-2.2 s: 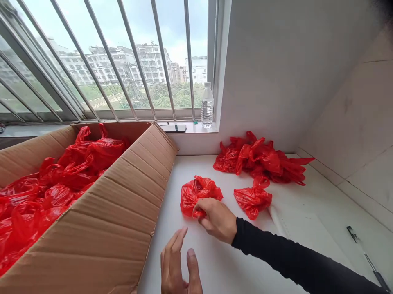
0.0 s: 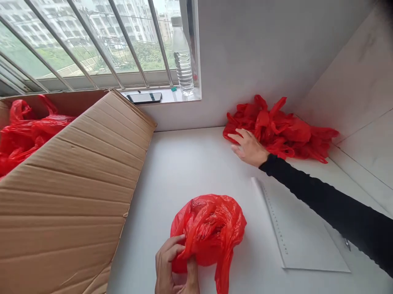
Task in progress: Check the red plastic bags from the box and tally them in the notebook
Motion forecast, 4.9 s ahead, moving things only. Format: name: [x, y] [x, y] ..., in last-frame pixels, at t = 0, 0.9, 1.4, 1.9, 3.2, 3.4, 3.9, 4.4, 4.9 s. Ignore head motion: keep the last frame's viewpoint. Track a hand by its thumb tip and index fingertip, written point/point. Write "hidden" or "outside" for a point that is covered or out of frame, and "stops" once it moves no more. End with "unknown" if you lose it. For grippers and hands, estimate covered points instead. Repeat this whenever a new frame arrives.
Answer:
red plastic bag: [209, 229] hidden outside outside outside outside hidden hidden hidden
left hand: [189, 256]/[186, 256] outside/[181, 285] outside/[165, 285] outside outside outside outside/[209, 266] unknown

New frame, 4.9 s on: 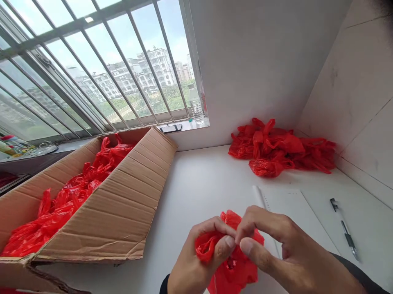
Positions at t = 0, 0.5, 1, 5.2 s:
red plastic bag: [232, 257] [234, 257] [232, 250] [186, 156]
red plastic bag: [266, 167] [266, 167] [266, 167] [228, 187]
left hand: [234, 236]/[240, 246] [218, 236]/[229, 217] [217, 236]/[223, 217] [223, 192]/[223, 196]
right hand: [239, 241]/[238, 246] [227, 229]/[217, 226] [228, 215]/[224, 224] unknown

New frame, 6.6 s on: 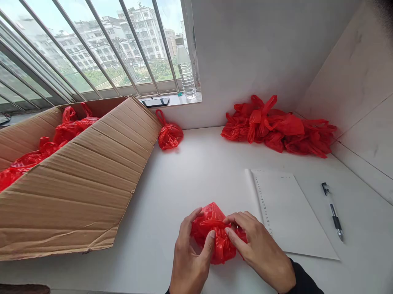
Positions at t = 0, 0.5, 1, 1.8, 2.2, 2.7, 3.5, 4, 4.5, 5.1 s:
red plastic bag: [214, 234] [219, 229] [219, 233] [223, 230] [220, 224] [222, 219] [236, 225] [236, 228] [233, 231] [235, 232]
left hand: [210, 230]/[202, 211] [209, 237]/[207, 229] [204, 235]/[208, 235] [204, 233]/[207, 227] [203, 231]/[196, 209] [195, 229]/[186, 212] [216, 223]/[216, 222] [209, 218]/[206, 221] [222, 237]/[191, 206] [219, 226]/[219, 220]
right hand: [230, 228]/[224, 229] [233, 219]/[232, 224] [237, 227]/[226, 213] [233, 217]/[220, 211] [238, 210]/[236, 207] [259, 224]/[259, 217] [250, 245]/[235, 246] [241, 257]/[218, 245] [234, 249]/[226, 229] [248, 246]/[243, 248]

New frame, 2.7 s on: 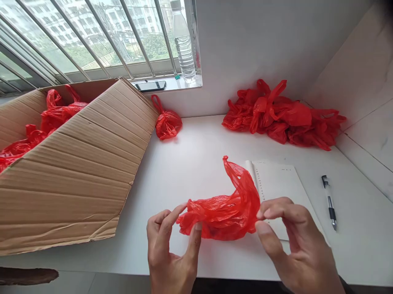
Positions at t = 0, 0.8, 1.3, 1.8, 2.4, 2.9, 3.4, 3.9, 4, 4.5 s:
red plastic bag: [222, 214] [234, 216] [235, 220] [232, 224] [234, 224] [239, 220] [237, 221] [237, 224] [237, 226] [239, 248]
left hand: [195, 222]/[185, 206] [216, 215]/[215, 213] [208, 212]/[206, 214] [222, 232]/[190, 200] [219, 219]/[218, 213] [216, 219]/[219, 221] [203, 225]/[205, 224] [216, 235]/[213, 238] [214, 231]/[212, 244] [216, 265]/[218, 263]
right hand: [260, 220]/[260, 214] [247, 234]/[232, 235] [239, 246]/[217, 235] [232, 238]/[225, 220] [245, 235]/[240, 237] [259, 224]/[241, 210] [253, 233]/[234, 228] [260, 227]/[244, 223] [263, 224]/[250, 227] [293, 238]/[279, 205]

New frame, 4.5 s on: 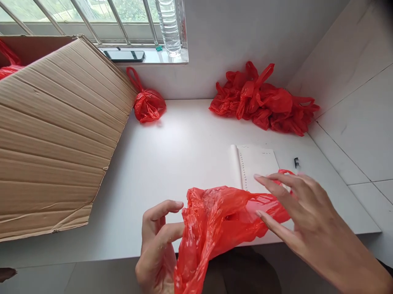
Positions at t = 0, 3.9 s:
red plastic bag: [220, 222] [224, 244]
right hand: [268, 209]/[258, 182] [232, 216]/[219, 200]

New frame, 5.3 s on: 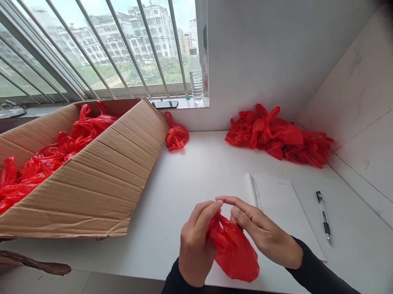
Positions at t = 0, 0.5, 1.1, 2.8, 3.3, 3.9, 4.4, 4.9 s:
red plastic bag: [235, 249] [226, 236] [215, 208] [192, 134] stops
red plastic bag: [238, 135] [238, 135] [238, 135] [238, 135] [228, 141] [219, 200] [226, 213] [230, 233]
left hand: [215, 221]/[227, 207] [209, 229]/[212, 202] [220, 220]/[216, 198] [221, 148]/[221, 145] [225, 160]/[224, 160] [205, 188]/[202, 188] [217, 204]/[221, 204] [223, 224]/[220, 213]
right hand: [230, 214]/[218, 207] [239, 211]/[246, 228] [222, 224]/[212, 216] unknown

